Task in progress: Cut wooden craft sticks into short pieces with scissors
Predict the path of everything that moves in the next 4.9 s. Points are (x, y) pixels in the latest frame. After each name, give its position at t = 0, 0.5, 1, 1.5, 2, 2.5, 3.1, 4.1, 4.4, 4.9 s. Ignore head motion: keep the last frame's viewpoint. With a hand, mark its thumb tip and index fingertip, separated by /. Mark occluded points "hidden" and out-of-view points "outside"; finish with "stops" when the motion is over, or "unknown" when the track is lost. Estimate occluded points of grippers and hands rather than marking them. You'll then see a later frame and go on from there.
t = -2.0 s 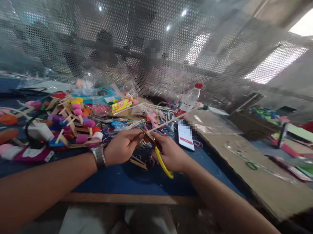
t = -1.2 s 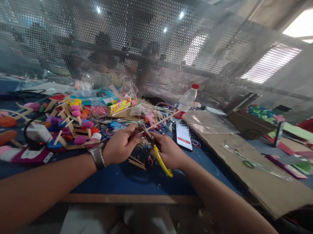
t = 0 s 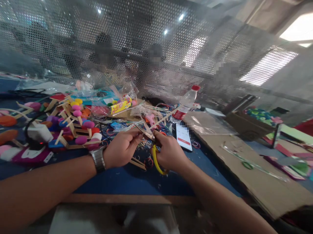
yellow and red handled scissors: (153, 142) (157, 146) (156, 144) (159, 138) (159, 138) (158, 139) (159, 139) (159, 137) (165, 131) (161, 133)
long wooden craft stick: (162, 120) (162, 123) (158, 112) (160, 114) (158, 114) (156, 111) (156, 112) (155, 106) (168, 99) (162, 100)
left hand: (143, 134)/(148, 140) (144, 134)/(147, 141) (142, 130)/(143, 141) (143, 133)/(145, 137) (144, 131)/(145, 139) (143, 131)/(142, 141) (142, 129)/(141, 140) (141, 127)/(142, 135) (144, 155)/(144, 155) (146, 150)/(146, 150)
right hand: (153, 149)/(148, 138) (158, 155)/(150, 149) (144, 150)/(143, 141) (148, 145)/(150, 144) (149, 145)/(151, 146) (152, 147)/(151, 148) (152, 150)/(151, 150) (153, 147)/(152, 144) (158, 140)/(156, 136) (155, 143)/(153, 139)

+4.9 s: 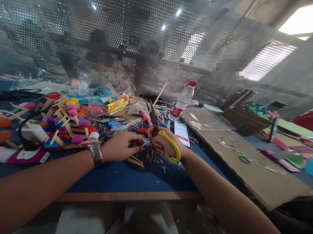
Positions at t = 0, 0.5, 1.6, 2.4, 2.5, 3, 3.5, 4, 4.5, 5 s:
yellow and red handled scissors: (158, 131) (156, 136) (151, 140) (171, 124) (171, 125) (166, 130) (161, 133) (157, 137) (156, 137) (155, 139)
long wooden craft stick: (158, 98) (151, 101) (141, 108) (156, 131) (156, 132) (154, 133) (150, 135) (149, 135) (148, 136) (147, 138)
left hand: (143, 148)/(143, 148) (138, 138)/(141, 131) (139, 128)/(135, 125) (142, 144)/(144, 135) (143, 146)/(145, 139) (144, 147)/(145, 146) (143, 148)/(142, 148) (142, 149)/(141, 149) (142, 149)/(141, 149) (143, 150)/(144, 150)
right hand: (152, 141)/(150, 137) (153, 140)/(146, 139) (151, 144)/(148, 144) (155, 125)/(158, 120) (155, 125)/(158, 121) (150, 131)/(159, 120) unknown

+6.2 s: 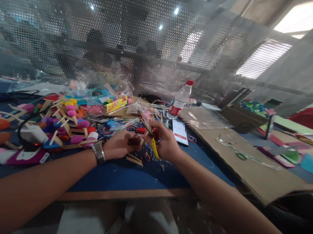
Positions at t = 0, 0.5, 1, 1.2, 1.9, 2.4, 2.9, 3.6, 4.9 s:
yellow and red handled scissors: (152, 136) (152, 136) (156, 130) (152, 129) (156, 129) (162, 133) (158, 128) (149, 135) (150, 135)
long wooden craft stick: (145, 136) (144, 136) (135, 118) (129, 112) (144, 133) (150, 148) (148, 135) (144, 133) (144, 133)
left hand: (142, 149)/(137, 149) (141, 149)/(139, 149) (142, 134)/(137, 134) (139, 127)/(135, 126) (147, 154)/(147, 152) (148, 169)/(152, 167) (146, 147)/(147, 148) (140, 145)/(141, 145) (139, 146)/(140, 146)
right hand: (145, 137)/(147, 129) (143, 138)/(146, 129) (145, 135)/(149, 127) (143, 139)/(147, 125) (157, 140)/(149, 132) (149, 157)/(154, 142) (145, 143)/(152, 131) (139, 143)/(146, 135) (139, 144)/(145, 135)

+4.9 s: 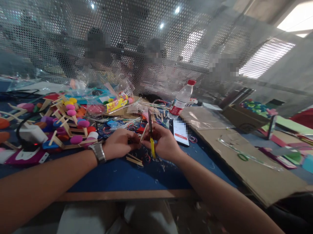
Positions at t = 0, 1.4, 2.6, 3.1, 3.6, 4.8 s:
yellow and red handled scissors: (151, 135) (160, 134) (161, 141) (161, 143) (160, 144) (158, 140)
long wooden craft stick: (144, 133) (135, 119) (145, 131) (146, 135) (145, 134) (146, 125)
left hand: (140, 146)/(141, 146) (141, 135)/(135, 136) (143, 146)/(140, 147) (144, 149)/(140, 150) (144, 149)/(139, 148) (140, 138)/(140, 135)
right hand: (139, 144)/(146, 135) (156, 140)/(154, 131) (154, 150)/(157, 149) (154, 151)/(159, 150) (153, 152)/(158, 149) (151, 146)/(153, 144)

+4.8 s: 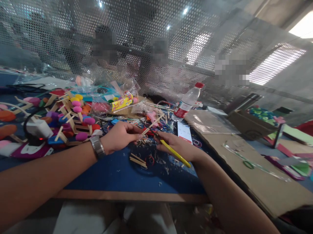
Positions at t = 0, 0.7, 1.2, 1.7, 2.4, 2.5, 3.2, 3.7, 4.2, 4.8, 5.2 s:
left hand: (145, 138)/(145, 135) (144, 138)/(145, 136) (144, 137)/(146, 138) (144, 139)/(146, 138) (149, 142)/(146, 140) (148, 141)/(147, 139) (145, 140)/(147, 139) (148, 141)/(146, 139) stops

